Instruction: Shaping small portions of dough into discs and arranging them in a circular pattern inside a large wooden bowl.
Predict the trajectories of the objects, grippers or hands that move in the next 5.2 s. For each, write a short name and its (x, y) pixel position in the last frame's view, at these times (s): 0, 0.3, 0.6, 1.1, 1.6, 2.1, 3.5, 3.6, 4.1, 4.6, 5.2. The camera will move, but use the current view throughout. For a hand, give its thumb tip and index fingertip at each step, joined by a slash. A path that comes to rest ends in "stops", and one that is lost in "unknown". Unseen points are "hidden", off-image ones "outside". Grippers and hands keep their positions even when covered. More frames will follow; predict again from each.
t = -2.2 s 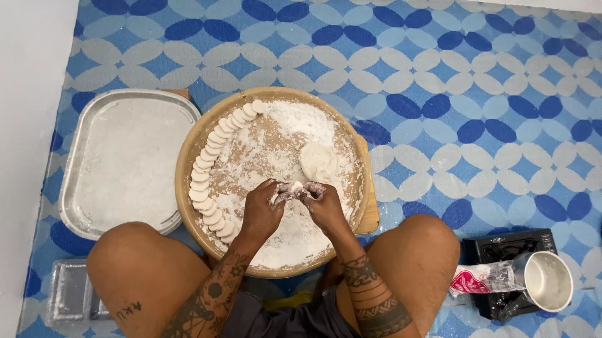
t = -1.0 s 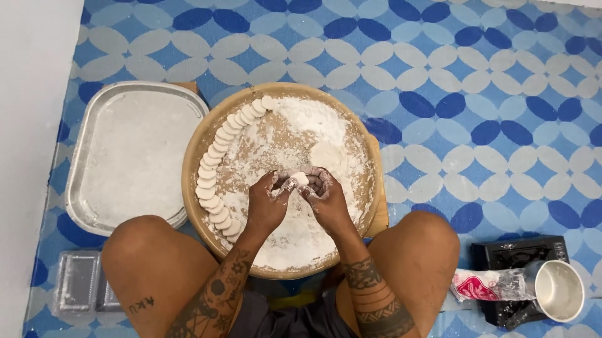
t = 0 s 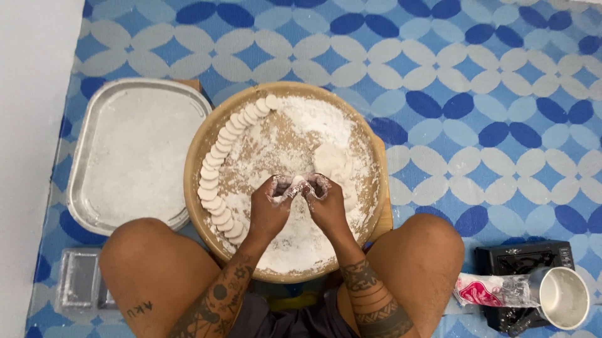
small dough disc: (298, 180) (302, 183) (303, 188) (308, 189) (304, 182) (303, 183) (303, 192) stops
left hand: (294, 190)/(294, 184) (292, 197)/(296, 183) (297, 195)/(295, 192) (303, 198)/(302, 191) (300, 190)/(301, 186) (300, 189)/(296, 180) (294, 200)/(297, 191) stops
right hand: (300, 185)/(299, 180) (306, 185)/(302, 182) (308, 191)/(305, 187) (313, 195)/(316, 178) (312, 187)/(312, 178) (309, 185)/(317, 172) (311, 191)/(312, 180) (315, 189)/(316, 178) (310, 196)/(306, 194) (314, 187)/(312, 181) (311, 191)/(315, 180)

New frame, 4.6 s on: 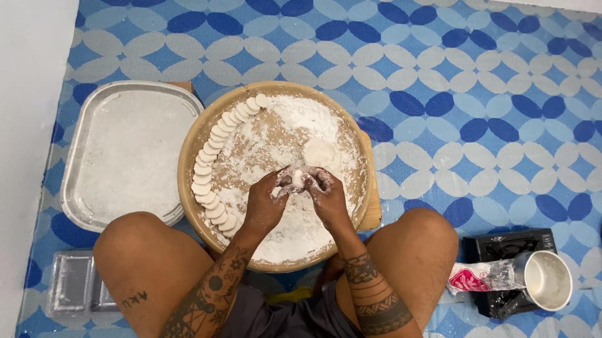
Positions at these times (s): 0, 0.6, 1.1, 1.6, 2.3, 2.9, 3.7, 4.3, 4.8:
right hand: (304, 175)/(302, 170) (301, 179)/(305, 170) (302, 179)/(304, 175) (296, 184)/(296, 179) (303, 177)/(301, 168) (311, 177)/(308, 173) (304, 179)/(303, 169) (304, 177)/(304, 170) (299, 175)/(299, 172)

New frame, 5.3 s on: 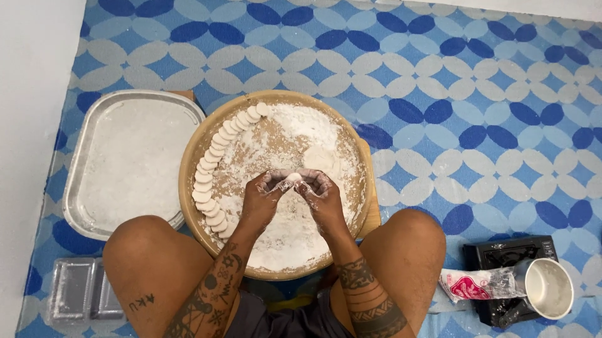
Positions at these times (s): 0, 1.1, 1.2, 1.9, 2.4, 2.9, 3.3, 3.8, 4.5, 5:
left hand: (289, 183)/(285, 175) (286, 186)/(287, 186) (285, 186)/(287, 187) (294, 190)/(294, 182) (297, 192)/(295, 184) (290, 193)/(291, 193) (287, 189)/(289, 189) (287, 184)/(290, 186) (290, 189)/(290, 189) (296, 192)/(295, 192)
right hand: (295, 181)/(299, 173) (292, 189)/(295, 186) (291, 190)/(293, 186) (299, 191)/(298, 184) (305, 187)/(304, 181) (301, 187)/(300, 183) (302, 187)/(301, 183) (296, 189)/(296, 176) (303, 182)/(304, 171) (305, 184)/(301, 183)

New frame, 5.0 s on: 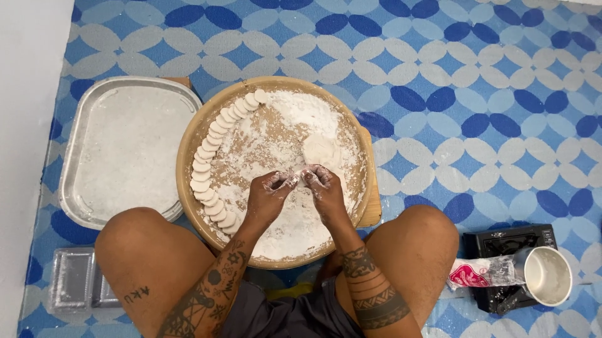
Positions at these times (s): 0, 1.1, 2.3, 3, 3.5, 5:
small dough disc: (298, 172) (298, 171) (300, 175) (299, 176) hidden (268, 95)
large dough lump: (321, 150) (321, 150) (321, 150) (321, 150) (321, 150) (316, 175)
left hand: (296, 181)/(295, 182) (285, 179)/(284, 180) (291, 181)/(291, 175) (290, 184)/(290, 183) (275, 180)/(272, 174) (300, 179)/(300, 176)
right hand: (305, 173)/(301, 172) (296, 175)/(299, 167) (299, 176)/(297, 169) (299, 178)/(298, 173) (306, 182)/(316, 172) (319, 176)/(326, 167)

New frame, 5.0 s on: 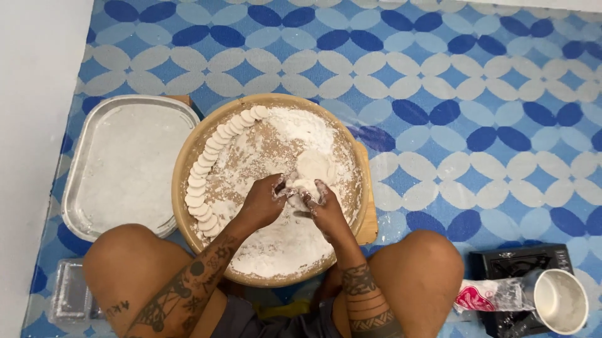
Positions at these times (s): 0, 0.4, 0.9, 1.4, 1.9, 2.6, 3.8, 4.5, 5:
large dough lump: (303, 191) (302, 200) (299, 201) (316, 170) (315, 165) stops
small dough piece: hidden (278, 201) (279, 202) (255, 180) (275, 181) hidden (283, 195) (272, 190) (283, 200)
left hand: (286, 195)/(287, 191) (275, 199)/(277, 199) (276, 209)/(281, 206) (260, 186)/(257, 180) (265, 181)/(276, 176) (257, 199)/(257, 191) (281, 205)/(277, 194) (266, 198)/(263, 190) (275, 206)/(276, 200)
right hand: (304, 192)/(314, 181) (304, 200)/(306, 191) (280, 215)/(294, 187) (307, 179)/(334, 171) (312, 177)/(339, 169) (295, 200)/(296, 192) (286, 195)/(285, 189) (280, 191)/(276, 181) (288, 198)/(285, 199)

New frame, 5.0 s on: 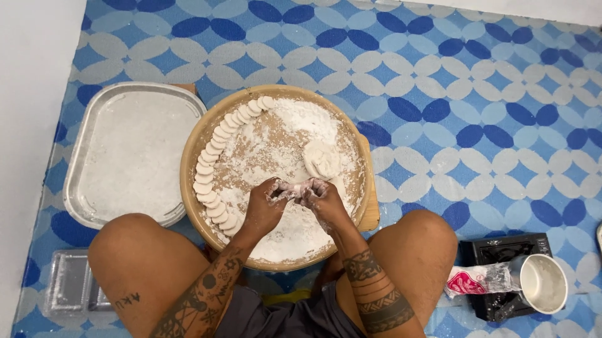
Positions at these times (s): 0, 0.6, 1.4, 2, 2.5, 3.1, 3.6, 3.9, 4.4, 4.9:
small dough piece: (296, 190) (296, 188) (291, 177) (296, 181) (295, 185) (294, 174) (296, 177) (296, 180) (297, 180) (294, 184)
left hand: (288, 194)/(289, 189) (289, 196)/(289, 184) (291, 188)/(287, 176) (293, 194)/(292, 186) (288, 192)/(289, 184) (285, 181)/(283, 174) (289, 186)/(289, 175) (287, 191)/(288, 186) (299, 191)/(290, 173) (284, 191)/(289, 184)
right hand: (301, 187)/(298, 189) (305, 180)/(304, 186) (299, 180)/(298, 176) (304, 180)/(300, 178) (299, 181)/(298, 180) (296, 177)/(297, 174) (297, 181)/(300, 171) (298, 186)/(300, 171) (306, 176)/(303, 174) (299, 181)/(299, 181)

